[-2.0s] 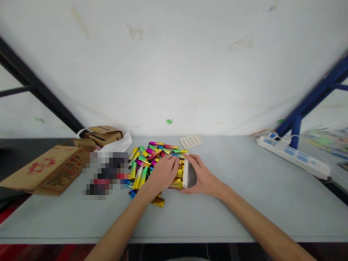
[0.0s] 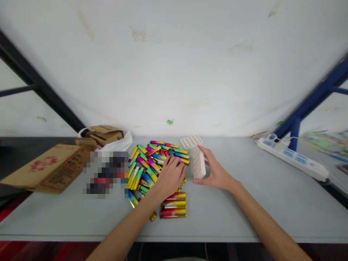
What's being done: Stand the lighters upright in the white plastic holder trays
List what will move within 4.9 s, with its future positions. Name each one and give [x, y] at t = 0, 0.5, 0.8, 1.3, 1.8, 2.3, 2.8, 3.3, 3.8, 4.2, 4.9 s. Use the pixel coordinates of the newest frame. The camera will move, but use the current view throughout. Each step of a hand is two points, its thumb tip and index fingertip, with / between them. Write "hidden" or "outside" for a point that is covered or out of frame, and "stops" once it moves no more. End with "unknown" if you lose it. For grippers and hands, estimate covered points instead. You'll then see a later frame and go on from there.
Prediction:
white plastic holder tray: [198, 164] [217, 148] [217, 147] [215, 151] [210, 152] [212, 155] [203, 163] [199, 166] [200, 167] [200, 166] [203, 164]
white plastic holder tray: [191, 141] [191, 141] [194, 140] [210, 142] [205, 141] stops
blue and gold lighter: hidden hidden hidden hidden hidden [182, 150] [179, 156] [174, 160] [183, 149] [198, 155] [196, 155]
left hand: [186, 168]/[185, 170] [186, 157]/[185, 158] [194, 149]/[195, 145] [200, 144]/[205, 140] [176, 157]/[178, 157] [176, 154]/[176, 149] [178, 149]/[179, 154] [174, 153]/[172, 164] [182, 147]/[183, 147] [190, 154]/[192, 153] [175, 159]/[179, 159]
right hand: [193, 182]/[198, 146] [210, 155]/[220, 143] [212, 154]/[219, 146] [212, 157]/[216, 153] [219, 161]/[216, 152] [217, 166]/[216, 155] [211, 172]/[208, 157] [208, 177]/[205, 161] [209, 178]/[205, 158] [208, 178]/[205, 158] [212, 175]/[208, 154]

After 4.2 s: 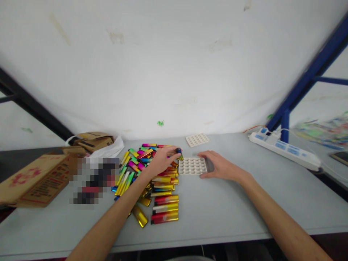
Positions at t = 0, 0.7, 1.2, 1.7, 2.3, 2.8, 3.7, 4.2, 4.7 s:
magenta and gold lighter: hidden hidden [172, 158] [166, 149] [168, 156] [170, 155] [180, 159] stops
left hand: [181, 155]/[183, 153] [167, 161]/[172, 161] [170, 160]/[172, 159] [168, 147]/[165, 147] [170, 147]/[170, 158] [171, 146]/[176, 155] [182, 161]/[184, 159] [168, 153]/[171, 148] [152, 149]/[151, 147]

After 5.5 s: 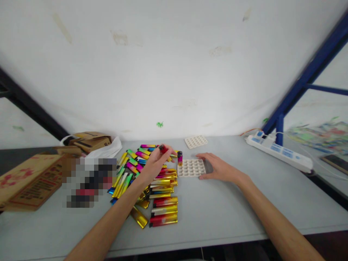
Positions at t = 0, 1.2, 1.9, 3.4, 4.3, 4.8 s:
red and gold lighter: [165, 151] [166, 158] [179, 163] stops
silver and gold lighter: hidden hidden hidden [166, 153] [160, 160] [162, 159]
left hand: [174, 150]/[172, 154] [172, 152]/[172, 155] [180, 163]/[182, 161] [173, 155]/[171, 149] [163, 150]/[161, 162] [165, 149]/[166, 162]

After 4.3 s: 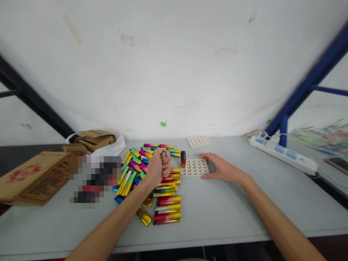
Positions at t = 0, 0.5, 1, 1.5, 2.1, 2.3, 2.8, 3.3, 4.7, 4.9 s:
silver and gold lighter: [163, 159] [166, 158] [182, 164] [184, 167] [185, 163] stops
blue and gold lighter: hidden hidden hidden hidden hidden hidden hidden [167, 147] [164, 155] [167, 156]
left hand: [166, 149]/[165, 161] [169, 148]/[169, 160] [185, 161]/[184, 160] [186, 167]/[187, 165] [158, 150]/[163, 146] [160, 151]/[163, 149] [158, 151]/[162, 149] [169, 150]/[172, 145] [167, 148]/[165, 159] [169, 147]/[172, 154]

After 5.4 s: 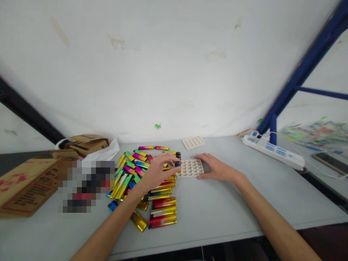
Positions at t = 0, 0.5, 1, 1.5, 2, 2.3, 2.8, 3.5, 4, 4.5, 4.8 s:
blue and gold lighter: hidden hidden hidden hidden hidden hidden [162, 149] [154, 154] [153, 156] [161, 149] [187, 153]
left hand: [181, 168]/[180, 164] [180, 171]/[181, 167] [181, 173]/[180, 158] [162, 156]/[165, 150] [167, 160]/[167, 158] [166, 160]/[167, 160] [162, 146]/[161, 148] [155, 145]/[158, 158] [156, 149]/[154, 161] [164, 143]/[167, 149] [189, 151]/[190, 149]

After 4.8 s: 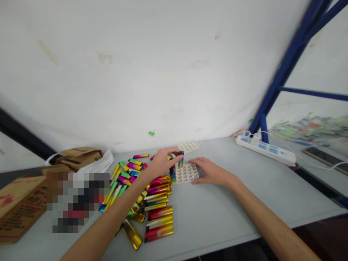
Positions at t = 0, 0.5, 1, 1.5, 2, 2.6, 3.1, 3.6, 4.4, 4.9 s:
red and gold lighter: hidden hidden hidden [154, 166] [151, 161] [147, 165] [155, 161] [181, 159] [177, 165] [177, 165]
left hand: [183, 157]/[184, 155] [178, 162]/[181, 164] [160, 162]/[160, 162] [156, 168]/[155, 166] [153, 155]/[154, 161] [151, 158]/[148, 170] [158, 155]/[158, 159] [182, 157]/[182, 154] [182, 164]/[182, 166] [181, 166]/[180, 167]

